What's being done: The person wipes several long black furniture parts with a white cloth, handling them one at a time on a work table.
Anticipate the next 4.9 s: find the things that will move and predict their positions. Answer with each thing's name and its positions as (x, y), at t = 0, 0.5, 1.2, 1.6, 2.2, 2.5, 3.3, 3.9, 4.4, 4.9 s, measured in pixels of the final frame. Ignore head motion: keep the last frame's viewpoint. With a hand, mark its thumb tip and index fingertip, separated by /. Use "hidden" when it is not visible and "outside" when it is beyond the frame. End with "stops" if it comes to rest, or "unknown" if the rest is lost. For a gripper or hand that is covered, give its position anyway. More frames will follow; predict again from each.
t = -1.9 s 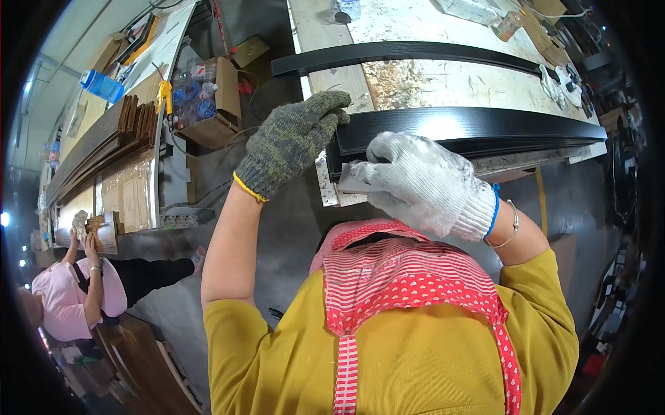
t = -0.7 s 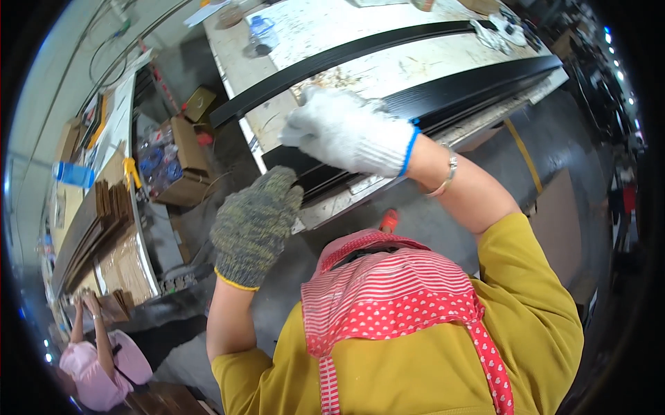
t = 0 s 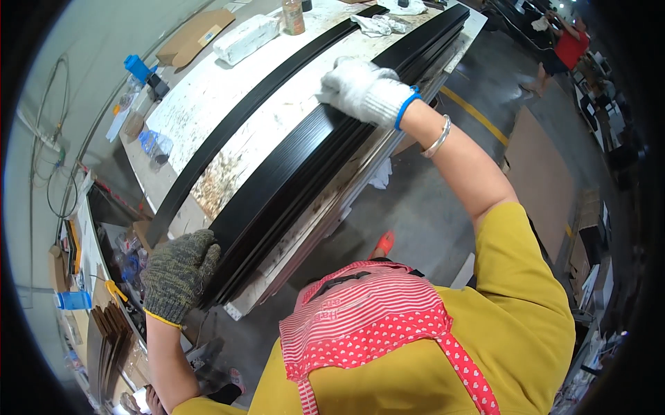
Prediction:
small white sanding block: (326, 93) (377, 47) (423, 23) (433, 13) (451, 5) (454, 1) (442, 2) (430, 4) outside outside
long black furniture strip: (241, 110) (241, 110) (241, 110) (241, 110) (241, 110) (241, 110) (241, 110) (256, 111) (253, 102) (255, 44)
left hand: (217, 248)/(212, 234) (322, 131)/(316, 126) (402, 55)/(401, 52) (410, 55)/(400, 57) (412, 62)/(402, 61) (414, 58)/(404, 58) (311, 66)/(296, 62) (288, 72)/(267, 67) (286, 78)/(269, 74) (318, 16)/outside
right hand: (318, 102)/(332, 97) (377, 51)/(387, 52) (424, 25)/(426, 26) (436, 14)/(437, 16) (450, 3)/(451, 3) (456, 1)/(455, 0) (444, 14)/(437, 6) (435, 3)/(432, 2) (427, 4)/(425, 2) outside

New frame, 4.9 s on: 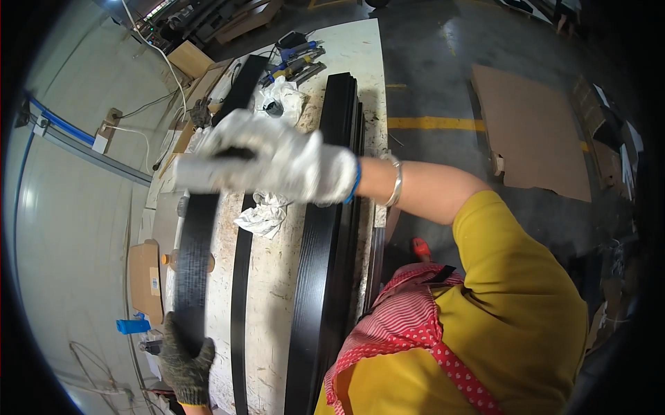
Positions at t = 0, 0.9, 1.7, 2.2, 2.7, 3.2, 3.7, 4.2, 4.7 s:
small white sanding block: (203, 172) (237, 212) (276, 130) (290, 122) (332, 53) (336, 67) (335, 70) (356, 91) (349, 119)
long black furniture strip: (191, 280) (300, 282) (306, 282) (306, 327) (319, 173) (321, 163) (321, 162) (321, 166) (300, 279)
left hand: (208, 346)/(170, 317) (325, 346)/(270, 317) (319, 347)/(277, 340) (336, 315)/(285, 323) (343, 203)/(296, 205) (338, 203)/(296, 201) (337, 203)/(295, 202) (335, 206)/(293, 203) (330, 202)/(287, 194)
right hand: (222, 199)/(208, 165) (245, 212)/(243, 204) (307, 136)/(277, 131) (307, 110)/(285, 111) (345, 52)/(331, 50) (350, 63)/(332, 62) (347, 68)/(330, 65) (368, 98)/(355, 82) (364, 125)/(352, 102)

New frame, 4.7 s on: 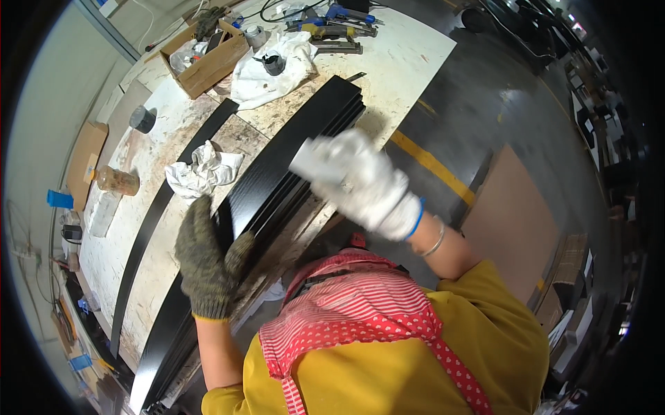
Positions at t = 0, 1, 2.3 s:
small white sanding block: (313, 162) (289, 190) (180, 348)
left hand: (238, 237)/(200, 204) (160, 311)/(158, 302) (139, 364)/(133, 353)
right hand: (326, 179)/(331, 145) (293, 210)/(300, 187) (195, 347)/(185, 344)

